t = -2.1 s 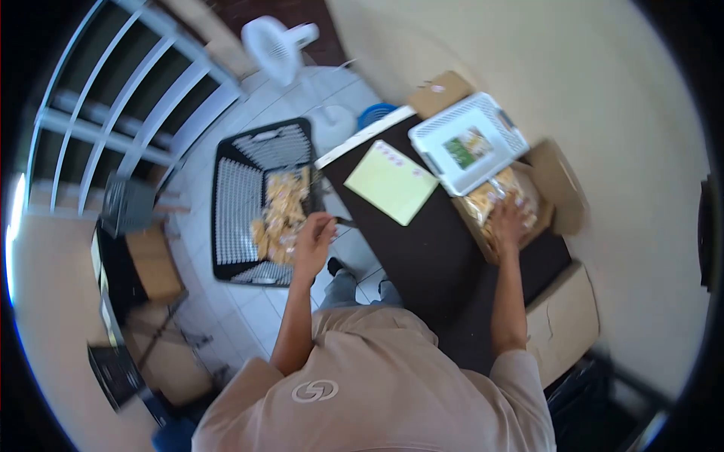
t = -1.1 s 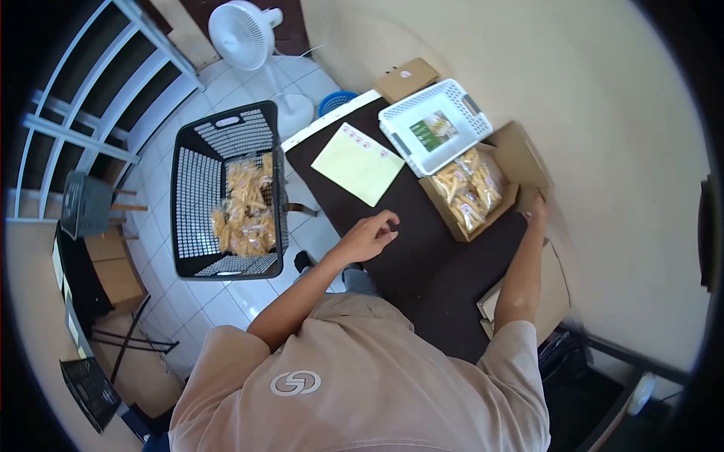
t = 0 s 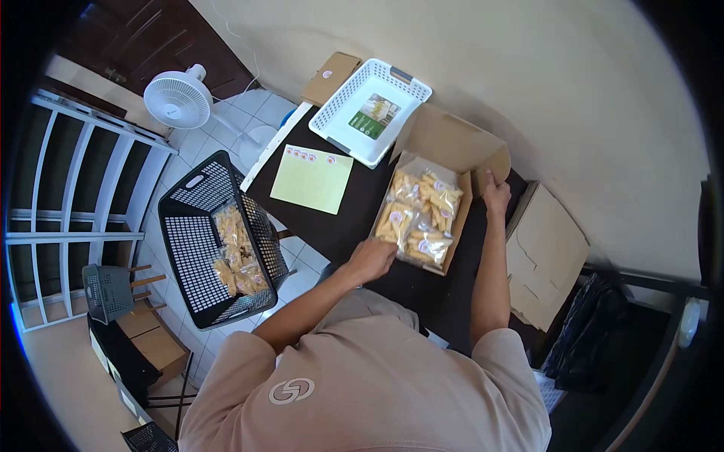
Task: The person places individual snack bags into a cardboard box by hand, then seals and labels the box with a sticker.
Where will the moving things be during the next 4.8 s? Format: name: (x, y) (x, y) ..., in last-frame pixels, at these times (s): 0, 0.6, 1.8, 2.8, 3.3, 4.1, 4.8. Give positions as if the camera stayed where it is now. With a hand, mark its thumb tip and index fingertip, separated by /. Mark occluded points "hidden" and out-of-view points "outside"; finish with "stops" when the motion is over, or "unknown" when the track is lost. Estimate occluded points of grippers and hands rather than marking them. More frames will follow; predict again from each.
large cardboard snack box: (428, 208) (407, 246) (407, 246) (408, 247) stops
clear bag of yellow snacks: (442, 199) (424, 229) (420, 233) (426, 236) stops
left hand: (390, 257)/(390, 256) (378, 223)/(378, 220) (402, 211)/(398, 202) (403, 217)/(395, 207) (403, 219)/(395, 207) (371, 194)/(353, 180) (396, 198)/(393, 162)
right hand: (488, 171)/(490, 178) (446, 220)/(453, 220) (434, 210)/(441, 212) (478, 193)/(486, 199) (472, 194)/(476, 190) (469, 225)/(474, 218) (459, 230)/(468, 215)

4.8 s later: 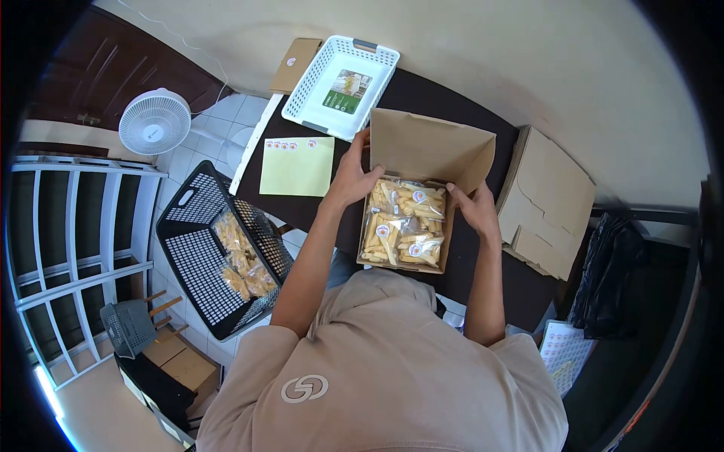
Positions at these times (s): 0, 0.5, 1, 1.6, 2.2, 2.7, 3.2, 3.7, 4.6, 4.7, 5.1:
large cardboard snack box: (408, 215) (410, 217) (408, 221) (406, 159) (405, 156) (404, 156) (404, 156) (405, 157) (399, 161) (400, 161) (394, 188)
left hand: (380, 166)/(369, 129) (375, 197)/(370, 163) (372, 252)/(362, 210) (358, 175)/(362, 142) (364, 191)/(363, 166) (364, 193)/(363, 172) (365, 193)/(363, 172) (367, 197)/(364, 174) (371, 205)/(361, 175) (366, 194)/(349, 168) (371, 221)/(347, 207)
right hand: (454, 187)/(462, 170) (448, 220)/(464, 179) (466, 262)/(459, 220) (427, 188)/(451, 159) (410, 205)/(417, 182) (410, 207)/(415, 184) (413, 207)/(416, 185) (413, 210)/(414, 188) (405, 143)/(433, 116) (415, 142)/(455, 125) (409, 204)/(437, 185)

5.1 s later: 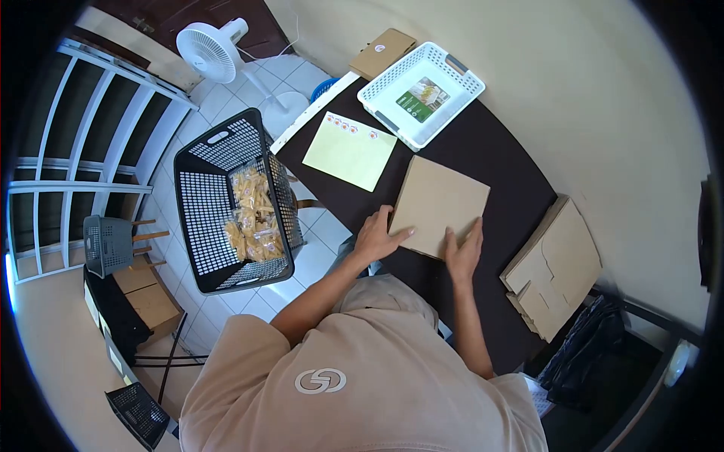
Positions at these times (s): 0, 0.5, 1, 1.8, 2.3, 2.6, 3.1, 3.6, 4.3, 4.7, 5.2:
round logo sticker: (354, 129) (354, 129) (354, 129) (355, 130) (356, 130) (361, 135) (436, 179) (449, 216) (451, 210) (454, 210) (458, 213)
left hand: (411, 232)/(391, 210) (413, 243)/(394, 201) (357, 153)/(353, 144) (354, 130)/(352, 128) (354, 134)/(353, 138) (361, 135)/(357, 135) (419, 174)/(422, 175) (420, 214)/(417, 203) (425, 238)/(440, 211) (427, 240)/(440, 213) (429, 240)/(440, 207)
right hand: (451, 229)/(479, 221) (426, 230)/(446, 210) (429, 227)/(445, 210) (431, 225)/(446, 211) (432, 226)/(448, 211) (434, 226)/(450, 211) (438, 195)/(444, 192) (451, 218)/(450, 221) (446, 209)/(447, 215) (444, 207)/(453, 217) (447, 214)/(457, 221)

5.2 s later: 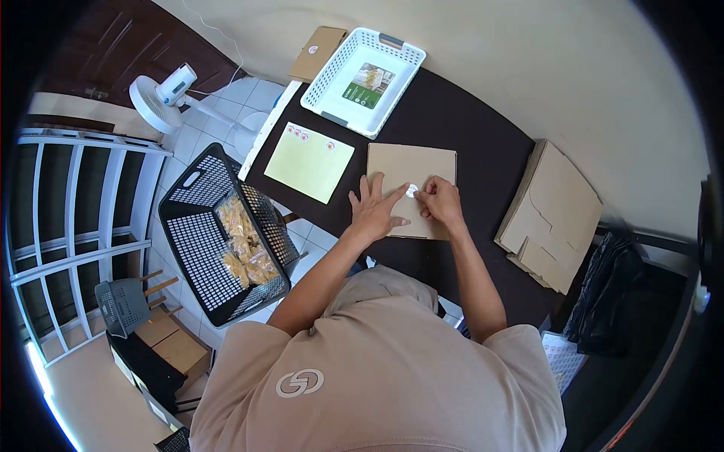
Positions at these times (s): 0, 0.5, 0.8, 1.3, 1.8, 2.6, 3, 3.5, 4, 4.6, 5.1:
large cardboard snack box: (411, 191) (411, 190) (414, 189) (397, 154) (452, 151) (470, 166) (470, 182) (456, 171) stops
round logo sticker: (412, 191) (437, 103) stops
small cardboard box with sticker: (317, 54) (317, 54) (317, 54) (317, 54) (316, 52) (355, 44) (385, 51) (378, 56) (376, 51) (369, 67) (365, 73)
left hand: (404, 223)/(407, 187) (389, 215)/(388, 194) (381, 216)/(363, 190) (332, 171)/(329, 150) (310, 71)/(291, 58) (324, 64)/(342, 30) (348, 56)/(376, 38) (359, 61)/(384, 51) (369, 60)/(387, 43) (374, 78)/(382, 53) (382, 91)/(388, 63)
right hand: (417, 192)/(429, 196) (438, 181)/(446, 192) (441, 209)/(449, 206) (428, 184)/(438, 171) (476, 180)/(483, 174) (492, 195)/(499, 198) (489, 214)/(495, 215) (476, 198)/(487, 204) stops

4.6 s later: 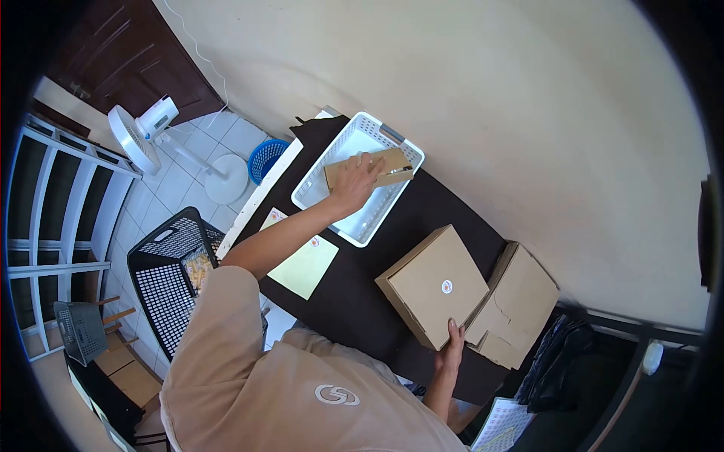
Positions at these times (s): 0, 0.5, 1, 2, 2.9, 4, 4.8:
large cardboard snack box: (434, 286) (432, 286) (442, 281) (408, 198) (399, 186) stops
small cardboard box with sticker: (369, 171) (361, 170) (340, 162) (324, 148) stops
white plastic basket: (359, 180) (359, 180) (359, 180) (334, 162) (326, 154) stops
flat cardboard box blank: (516, 306) (516, 306) (516, 306) (516, 306) (516, 306) (508, 307) (418, 307)
left hand: (371, 182)/(386, 158) (374, 193)/(387, 163) (364, 178)/(355, 148) (307, 203)/(276, 187) (285, 272)/(282, 257) (393, 321)/(394, 316) (380, 287)/(372, 274)
right hand: (453, 322)/(454, 315) (451, 321)/(454, 312) (460, 318)/(464, 310) (429, 227)/(440, 226) (516, 309)/(514, 312) (526, 359)/(522, 354) (405, 374)/(403, 380)

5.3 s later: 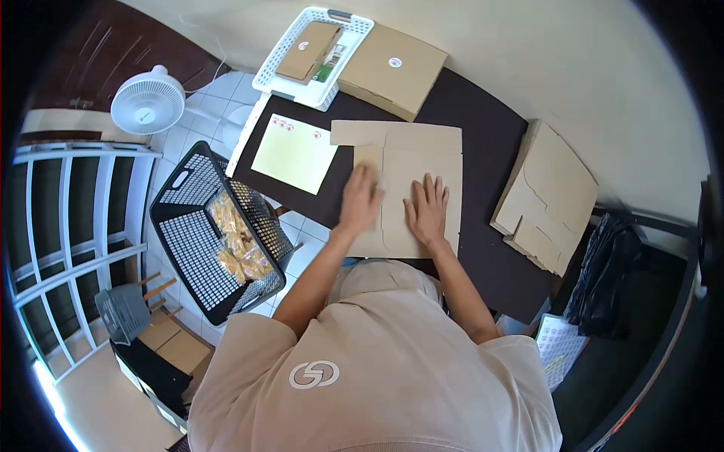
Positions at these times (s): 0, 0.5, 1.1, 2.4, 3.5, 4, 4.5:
flat cardboard box blank: (399, 189) (400, 186) (397, 189) (399, 192) (362, 196) (360, 198) (404, 194)
left hand: (378, 185)/(368, 167) (387, 174)/(366, 149) (341, 208)/(330, 184) (403, 181)/(402, 170) (318, 190)/(314, 178) (314, 188)/(311, 178) (444, 222)/(456, 208)

